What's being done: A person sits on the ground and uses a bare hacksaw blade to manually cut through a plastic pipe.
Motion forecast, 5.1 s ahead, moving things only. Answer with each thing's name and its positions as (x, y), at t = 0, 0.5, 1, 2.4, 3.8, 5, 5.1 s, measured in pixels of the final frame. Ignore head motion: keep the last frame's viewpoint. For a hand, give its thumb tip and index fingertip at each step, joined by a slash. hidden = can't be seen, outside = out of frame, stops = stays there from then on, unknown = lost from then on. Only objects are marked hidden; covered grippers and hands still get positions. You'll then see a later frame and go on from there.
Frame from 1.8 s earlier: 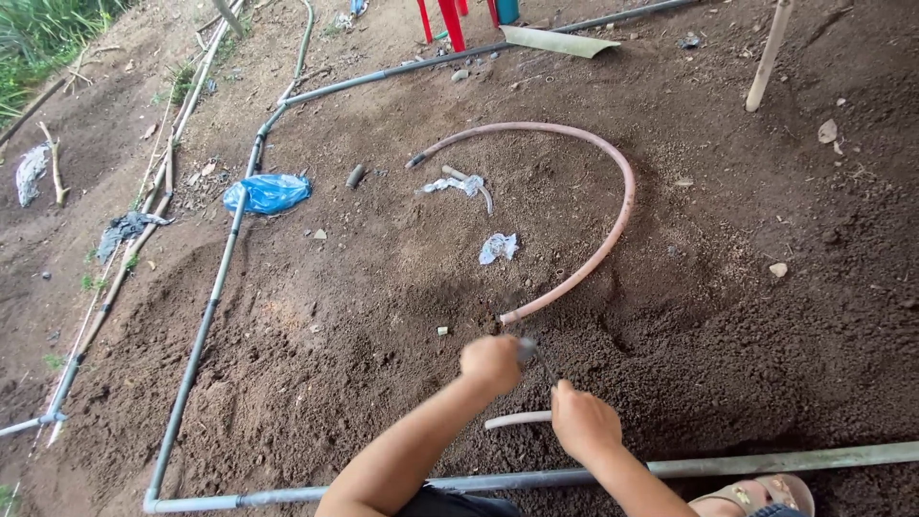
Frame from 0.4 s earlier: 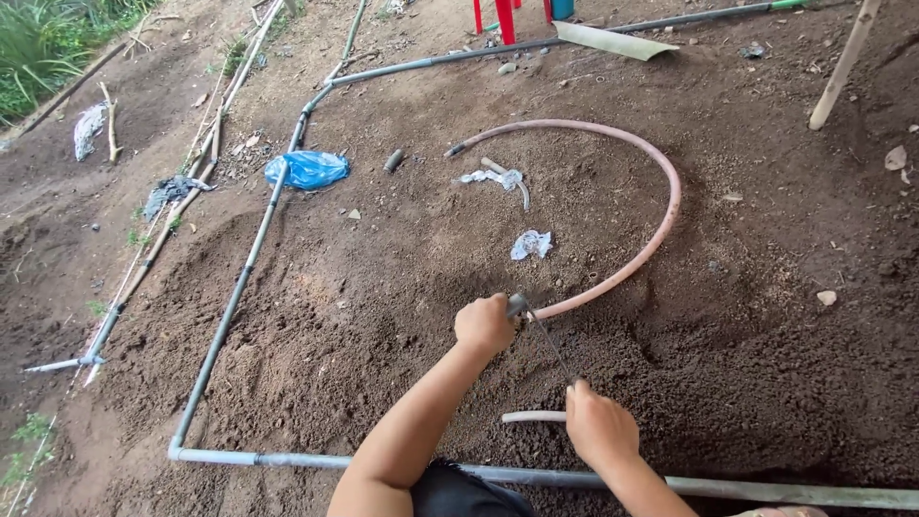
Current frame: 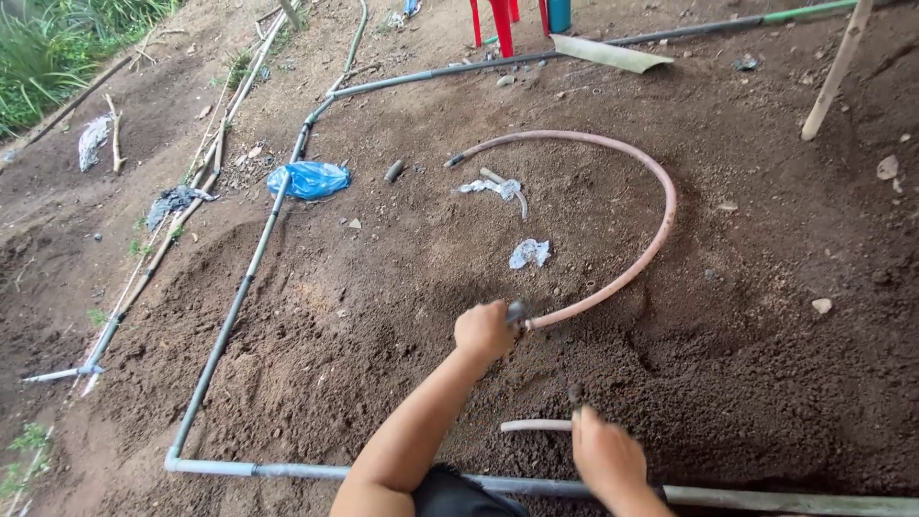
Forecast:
short gray plastic pipe piece: (513, 313) (570, 355) (534, 311) (590, 349) (613, 372) stops
hacksaw blade: (557, 359) (565, 308) (573, 354) (647, 292) (685, 263) stops
left hand: (513, 320)/(506, 322) (567, 368)/(545, 368) (539, 318)/(517, 322) (608, 370)/(593, 341) (627, 402)/(631, 350) (625, 385)/(625, 348) (628, 387)/(628, 346)
right hand: (579, 408)/(583, 425) (587, 382)/(593, 401) (607, 419)/(613, 437) (650, 408)/(641, 403) (635, 390)/(645, 382) (642, 386)/(642, 386) (646, 387)/(644, 387)

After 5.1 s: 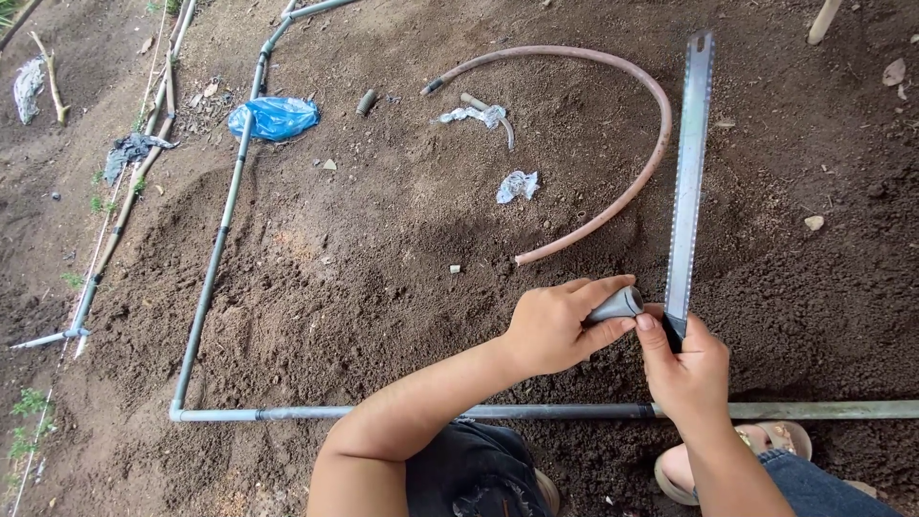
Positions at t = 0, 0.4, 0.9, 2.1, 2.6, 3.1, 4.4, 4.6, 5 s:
short gray plastic pipe piece: (615, 304) (616, 309) (621, 313) (609, 319) (598, 288) (579, 281) (576, 273) (536, 248) (547, 246)
hacksaw blade: (689, 187) (694, 190) (689, 195) (686, 204) (675, 210) (589, 241) (583, 249) (566, 288) (578, 275)
left hand: (626, 321)/(626, 277) (626, 327)/(635, 280) (623, 320)/(634, 295) (616, 339)/(630, 304) (606, 303)/(603, 265) (572, 297)/(570, 274) (567, 283)/(554, 271) (532, 259)/(520, 251) (548, 265)/(541, 264)
right hand: (644, 318)/(642, 318) (646, 320)/(641, 317) (642, 330)/(640, 313) (639, 337)/(637, 322) (652, 334)/(634, 324) (624, 350)/(616, 336) (599, 322)/(605, 338) (594, 347)/(597, 358) (594, 329)/(595, 342)

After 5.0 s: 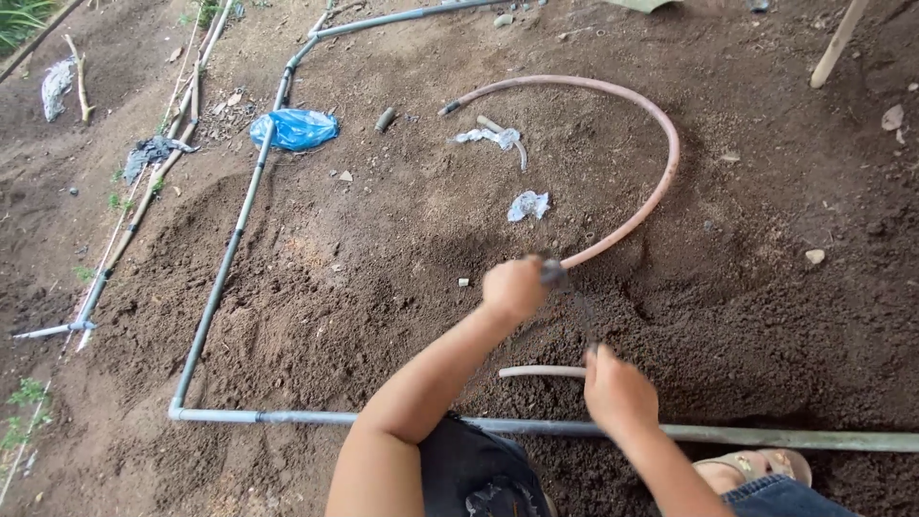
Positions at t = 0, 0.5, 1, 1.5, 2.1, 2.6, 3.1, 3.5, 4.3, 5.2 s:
short gray plastic pipe piece: (549, 271) (543, 298) (581, 326) (528, 287) (555, 308) (556, 306) (565, 318) (534, 298) (539, 289) (537, 284)
hacksaw blade: (577, 302) (554, 301) (580, 271) (555, 316) (562, 302) (557, 277) (566, 281) (548, 307) (558, 306) (550, 278)
left hand: (549, 290)/(541, 288) (536, 304)/(530, 299) (566, 336)/(562, 325) (527, 287)/(518, 289) (541, 308)/(540, 303) (544, 322)/(543, 316) (552, 328)/(548, 322) (526, 309)/(520, 298) (533, 299)/(529, 294) (530, 302)/(520, 287)
right hand: (591, 354)/(591, 368) (583, 366)/(586, 375) (592, 347)/(597, 356) (577, 364)/(579, 379) (573, 345)/(576, 354) (577, 347)/(579, 358) (577, 340)/(583, 361) (575, 379)/(578, 397) (578, 364)/(581, 380) (566, 330)/(572, 334)

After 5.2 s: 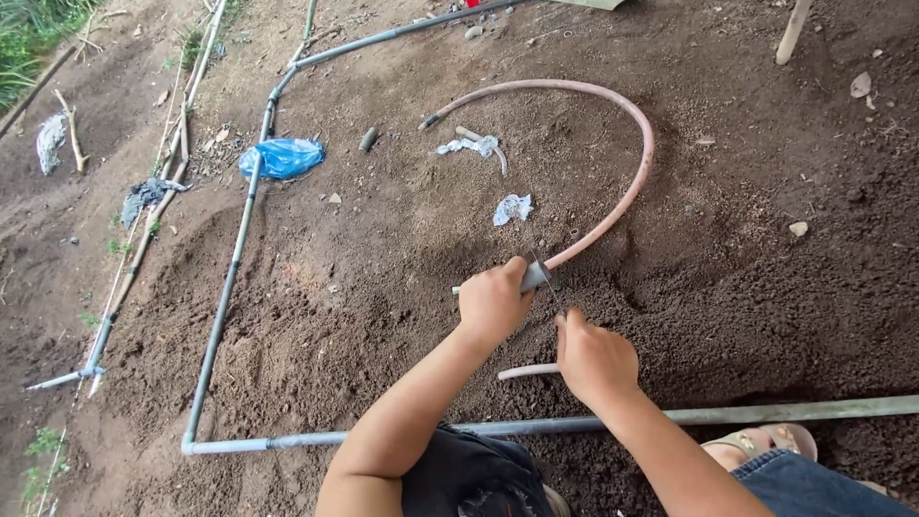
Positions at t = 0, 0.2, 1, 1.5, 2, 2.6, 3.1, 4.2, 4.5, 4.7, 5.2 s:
short gray plastic pipe piece: (531, 277) (546, 286) (543, 287) (520, 264) (551, 279) (543, 277) (550, 283) (558, 289) (562, 286) (566, 283) (560, 293)
hacksaw blade: (543, 270) (554, 274) (554, 286) (539, 277) (561, 276) (541, 245) (536, 231) (547, 236) (549, 237) (551, 227) (607, 210)
left hand: (526, 295)/(514, 282) (538, 305)/(532, 288) (530, 299)/(527, 283) (515, 284)/(510, 266) (531, 289)/(527, 273) (550, 297)/(530, 278) (557, 301)/(543, 269) (559, 302)/(547, 278) (560, 300)/(549, 272) (562, 298)/(551, 269) (587, 315)/(568, 273)
right hand: (564, 320)/(571, 324) (563, 308)/(572, 312) (561, 308)/(567, 323) (557, 324)/(569, 338) (569, 317)/(573, 331) (566, 304)/(576, 325) (569, 315)/(581, 327) (576, 321)/(585, 326) (578, 319)/(590, 326) (589, 315)/(595, 322) (625, 320)/(617, 324)

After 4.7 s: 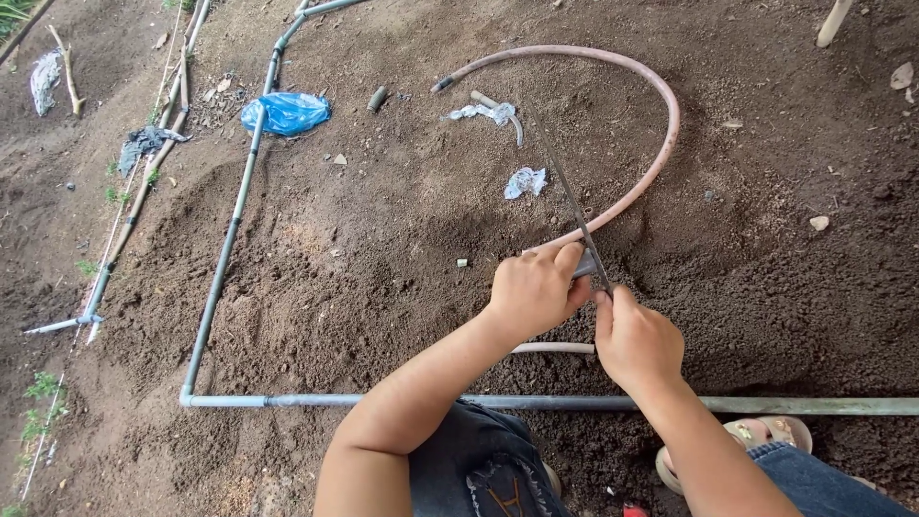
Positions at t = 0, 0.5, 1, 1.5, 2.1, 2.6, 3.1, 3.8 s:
short gray plastic pipe piece: (583, 263) (579, 273) (591, 281) (595, 292) (606, 291) (598, 281) (593, 271) (593, 266)
hacksaw blade: (573, 204) (634, 189) (636, 198) (637, 203) (635, 209) (633, 213) (632, 216) (621, 216)
left hand: (578, 278)/(569, 247) (606, 297)/(588, 253) (612, 298)/(607, 265) (613, 311)/(621, 269) (603, 296)/(627, 271) (600, 285)/(614, 264) (596, 277)/(606, 260) (599, 280)/(594, 243)
right hand: (606, 297)/(610, 305) (643, 304)/(633, 307) (643, 315)/(634, 316) (644, 319)/(633, 321) (642, 323)/(630, 325) (641, 326)/(629, 326) (642, 326)/(628, 327) (635, 336)/(629, 331)

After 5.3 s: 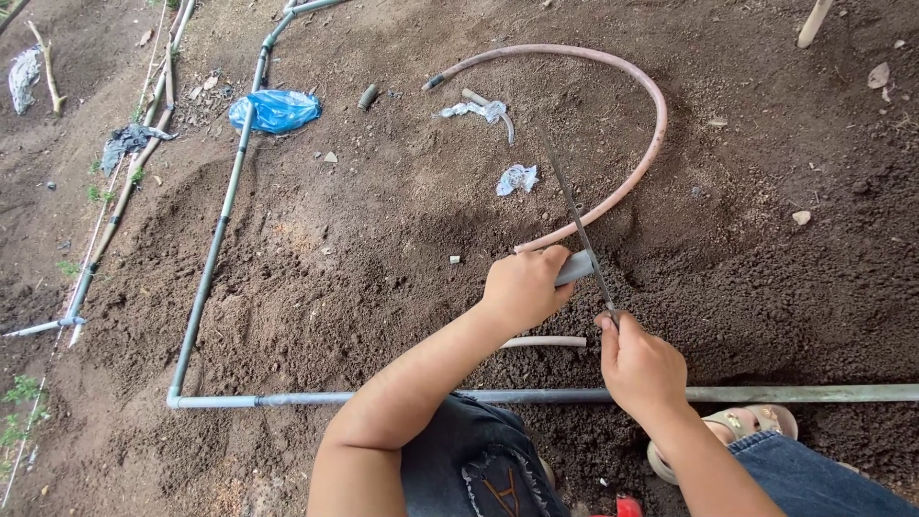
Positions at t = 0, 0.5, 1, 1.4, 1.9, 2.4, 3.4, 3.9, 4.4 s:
short gray plastic pipe piece: (573, 267) (579, 271) (571, 262) (554, 258) (547, 257) (545, 246) (579, 253) (593, 265) (588, 260)
hacksaw blade: (577, 221) (579, 198) (578, 240) (562, 240) (554, 234) (556, 236) (590, 224) (609, 226) (631, 221)
left hand: (562, 285)/(557, 261) (560, 286)/(550, 272) (549, 277)/(543, 263) (537, 273)/(535, 262) (532, 261)/(528, 257) (535, 268)/(523, 255) (564, 249)/(549, 247) (565, 268)/(557, 258) (561, 255)/(552, 257)
right hand: (610, 321)/(605, 329) (598, 297)/(601, 310) (593, 292)/(594, 311) (579, 297)/(583, 316) (580, 295)/(580, 313) (586, 312)/(589, 325) (608, 329)/(603, 325) (618, 336)/(611, 328) (628, 335)/(619, 328)

